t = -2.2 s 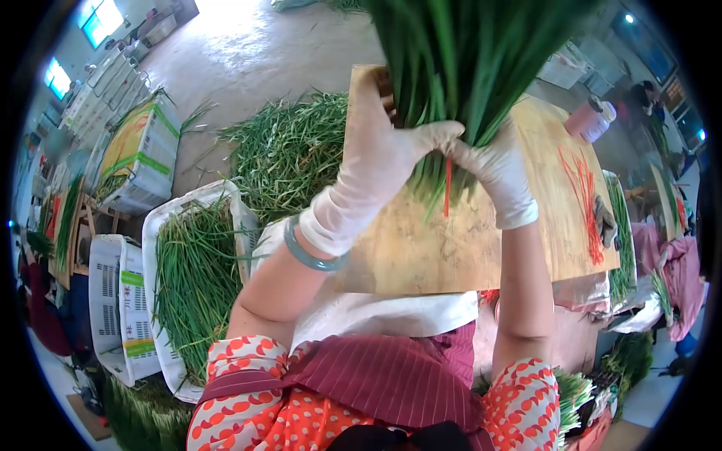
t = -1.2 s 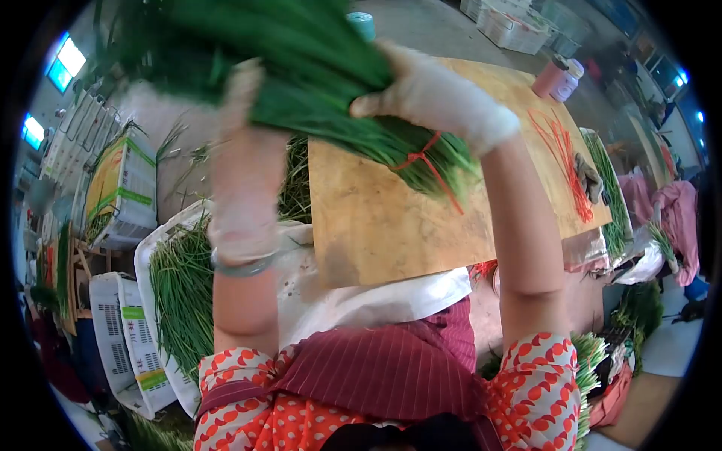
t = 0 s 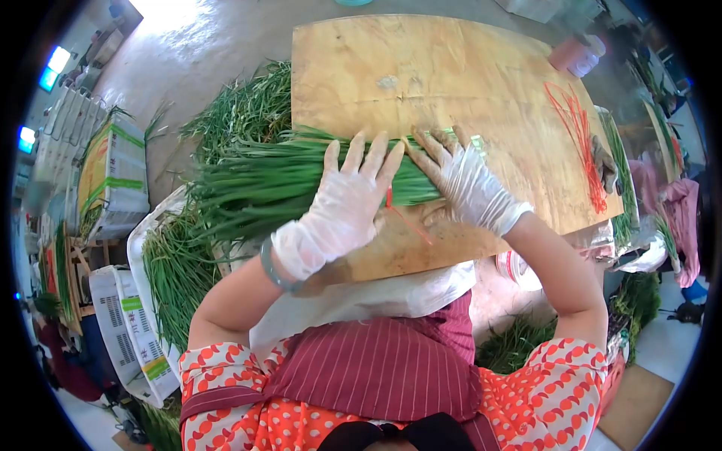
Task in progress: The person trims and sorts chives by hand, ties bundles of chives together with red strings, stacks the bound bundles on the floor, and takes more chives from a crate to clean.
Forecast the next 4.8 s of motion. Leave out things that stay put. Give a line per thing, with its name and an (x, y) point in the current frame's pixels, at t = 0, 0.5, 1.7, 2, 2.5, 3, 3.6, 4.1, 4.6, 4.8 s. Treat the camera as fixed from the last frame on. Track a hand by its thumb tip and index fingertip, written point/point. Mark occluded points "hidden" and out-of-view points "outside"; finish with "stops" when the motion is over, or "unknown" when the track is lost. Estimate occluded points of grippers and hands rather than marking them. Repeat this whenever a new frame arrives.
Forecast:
chive bundle tied with red string: (322, 180) (319, 174) (328, 158) (364, 144) (379, 183) (570, 266) (603, 345) (559, 418) outside (433, 445)
left hand: (379, 213)/(395, 145) (375, 197)/(388, 129) (376, 139)/(384, 105) (386, 170)/(391, 108) (410, 162)/(408, 144) (559, 244)/(573, 211) (580, 311)/(594, 288) (573, 214)/(578, 201) (592, 228)/(594, 219) (581, 226)/(583, 217)
right hand: (433, 188)/(412, 142) (424, 206)/(391, 186) (397, 151)/(394, 167) (481, 170)/(462, 167) (424, 198)/(414, 174) (592, 248)/(587, 231) (606, 350)/(605, 331) (567, 446)/(561, 442) outside (416, 447)/outside

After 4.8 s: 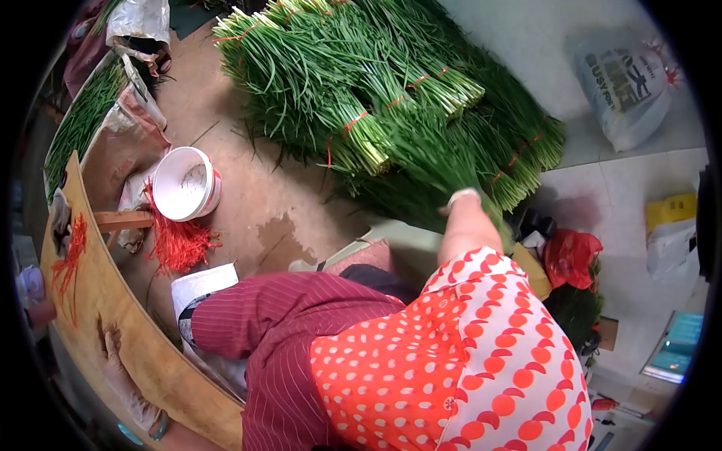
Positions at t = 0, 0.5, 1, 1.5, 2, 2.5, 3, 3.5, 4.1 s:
chive bundle tied with red string: (440, 163) (429, 146) (390, 68) (373, 60) (373, 60) (373, 60) (373, 60) (373, 60) hidden
left hand: (107, 332)/(99, 315) (128, 371)/(119, 359) (133, 313)/(109, 299) (134, 307)/(106, 291) (134, 310)/(106, 294) (131, 301)/(104, 285) (124, 282)/(93, 272) (181, 413)/(162, 418) outside
right hand: (444, 213)/(454, 208) (450, 101)/(455, 103) (320, 42)/(318, 44) (324, 25)/(324, 27) (321, 30)/(324, 25) (328, 33)/(325, 32) (138, 109)/(137, 107) (68, 219)/(65, 210) (33, 235)/(32, 238)

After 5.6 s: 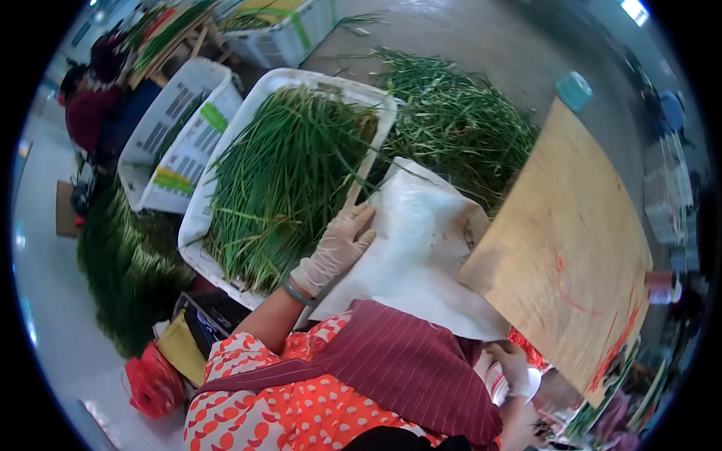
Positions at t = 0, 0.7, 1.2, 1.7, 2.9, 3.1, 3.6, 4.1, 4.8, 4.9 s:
loose bunch of chives: hidden hidden hidden (294, 138) (285, 116) (288, 133) (311, 145) (307, 124) (299, 128) (304, 126)
left hand: (372, 234)/(369, 207) (307, 152)/(287, 137) (294, 125)/(280, 101) (297, 123)/(270, 103) (286, 115)/(278, 102) (317, 131)/(302, 104) (319, 111)/(306, 102) (320, 122)/(304, 93) (314, 117)/(304, 89) (303, 109)/(296, 90)
right hand: (493, 345)/(490, 347) (571, 270)/(586, 254) (495, 194)/(502, 166) (468, 158)/(468, 133) (330, 108)/(343, 93) (319, 93)/(322, 101) (338, 105)/(336, 111) (319, 102)/(324, 98) (316, 99)/(321, 92) (317, 100)/(321, 91)

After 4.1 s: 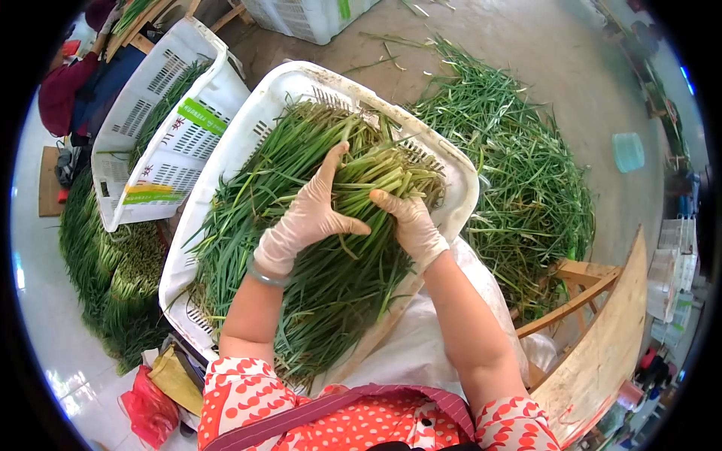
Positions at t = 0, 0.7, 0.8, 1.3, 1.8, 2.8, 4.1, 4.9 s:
loose bunch of chives: (344, 225) (332, 251) (343, 252) (346, 239) (340, 253) (465, 260) (601, 307) (594, 346)
single red string: (566, 417) (566, 417) (566, 417) (566, 417) (566, 417) (566, 417) (566, 417) (570, 442)
left hand: (368, 229)/(345, 151) (366, 255)/(355, 190) (346, 228)/(336, 183) (353, 158)/(363, 144) (367, 178)/(374, 176) (255, 243)/(233, 216) (513, 414)/(522, 382) (604, 332)/(598, 325)
right hand: (374, 194)/(378, 164) (374, 205)/(381, 173) (377, 208)/(383, 176) (382, 210)/(385, 179) (345, 229)/(369, 167) (630, 252)/(619, 234) (606, 391)/(611, 375) (565, 428)/(573, 427)

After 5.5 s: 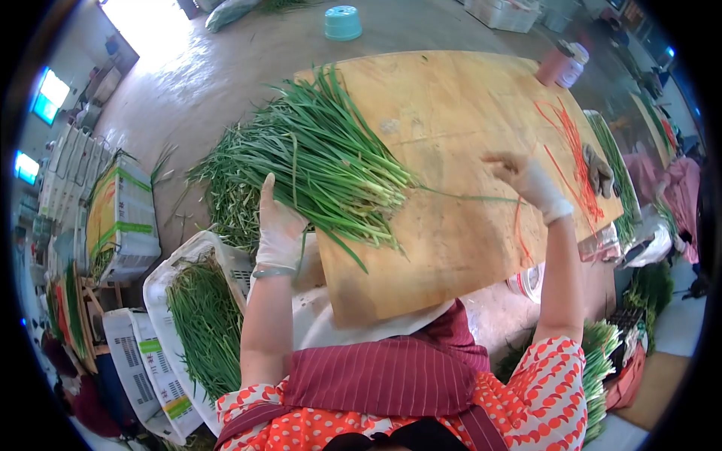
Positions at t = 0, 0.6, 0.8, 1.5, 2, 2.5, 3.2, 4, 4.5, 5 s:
loose bunch of chives: (322, 163) (299, 180) (280, 137) (336, 128) (282, 109) (185, 184) (164, 233) (152, 272) (143, 277) (143, 295)
left hand: (271, 174)/(297, 166) (278, 160)/(287, 154) (268, 117)/(267, 101) (370, 50)/(360, 31) (247, 37)/(254, 31) (89, 135)/(96, 126) (93, 238)/(99, 222) (78, 299)/(76, 286) (74, 304)/(71, 291) (79, 311)/(73, 294)
right hand: (491, 174)/(484, 158) (275, 182)/(282, 154) (275, 154)/(283, 92) (301, 108)/(315, 50) (340, 209)/(336, 157) (315, 220)/(318, 205) (184, 134)/(194, 140) (295, 195)/(287, 200) (154, 236)/(163, 207) (164, 226)/(166, 234)

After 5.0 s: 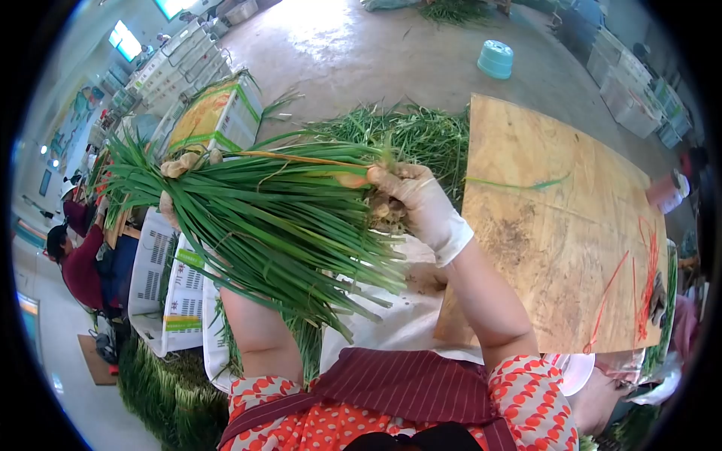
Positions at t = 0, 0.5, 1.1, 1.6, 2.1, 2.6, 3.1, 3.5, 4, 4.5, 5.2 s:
loose bunch of chives: (271, 220) (257, 233) (248, 243) (226, 278) (211, 294) (212, 281) (232, 270) (230, 273) (223, 283) (232, 266) (229, 263)
left hand: (167, 193)/(170, 171) (152, 229)/(146, 202) (139, 244)/(135, 227) (119, 286)/(112, 282) (114, 314)/(107, 316) (115, 295)/(113, 297) (141, 293)/(127, 265) (136, 299)/(125, 269) (115, 289)/(110, 291) (132, 291)/(116, 264) (135, 285)/(119, 261)
right hand: (374, 170)/(358, 177) (584, 124)/(568, 119) (365, 139)/(357, 138) (359, 168)/(351, 157) (330, 165)/(322, 170) (324, 195)/(319, 204) (371, 151)/(355, 150) (364, 153)/(350, 165) (336, 211)/(320, 188) (363, 150)/(354, 153) (342, 209)/(333, 198)

